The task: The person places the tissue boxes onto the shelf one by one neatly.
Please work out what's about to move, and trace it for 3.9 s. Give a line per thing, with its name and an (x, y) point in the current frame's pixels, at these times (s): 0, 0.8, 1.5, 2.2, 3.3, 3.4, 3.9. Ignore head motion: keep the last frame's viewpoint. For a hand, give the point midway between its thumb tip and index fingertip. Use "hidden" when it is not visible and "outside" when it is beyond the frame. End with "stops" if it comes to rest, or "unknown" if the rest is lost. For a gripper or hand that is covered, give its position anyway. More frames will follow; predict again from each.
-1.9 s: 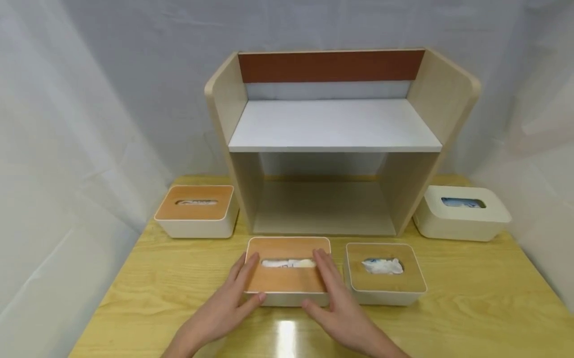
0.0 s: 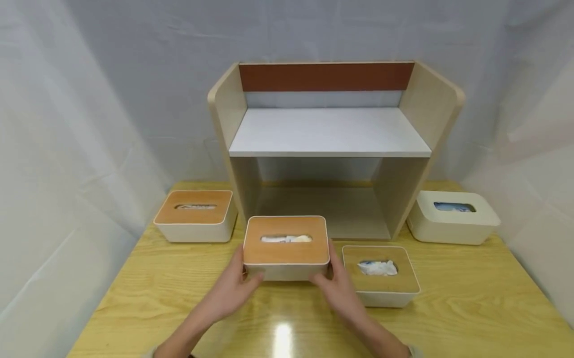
white tissue box with orange wooden lid: (286, 247) (285, 229) (284, 227) (285, 220) (285, 205) stops
left hand: (254, 253) (249, 233) (247, 233) (248, 236) (255, 223) stops
right hand: (311, 251) (309, 231) (309, 230) (309, 231) (306, 214) (306, 214) (310, 216)

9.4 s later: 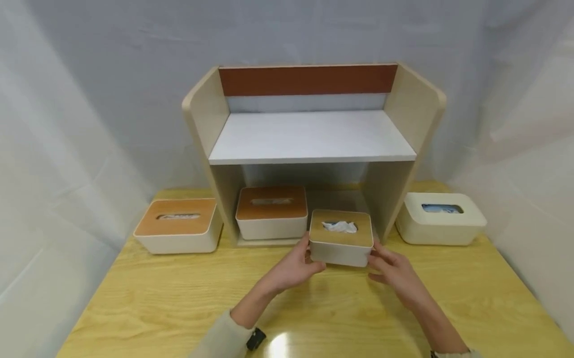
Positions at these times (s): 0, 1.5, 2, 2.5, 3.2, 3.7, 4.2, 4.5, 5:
small white tissue box with bamboo lid: (341, 237) (344, 231) (345, 225) (345, 216) (345, 210) stops
right hand: (361, 245) (360, 248) (360, 240) (360, 229) (360, 221) (359, 224) (334, 239) (315, 245) (294, 247)

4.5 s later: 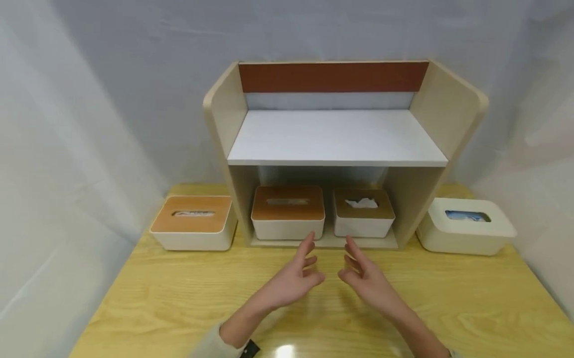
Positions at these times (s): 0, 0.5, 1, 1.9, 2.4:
left hand: (311, 248) (282, 245) (218, 242) (145, 228) (159, 227)
right hand: (333, 249) (311, 250) (275, 254) (220, 253) (219, 244)

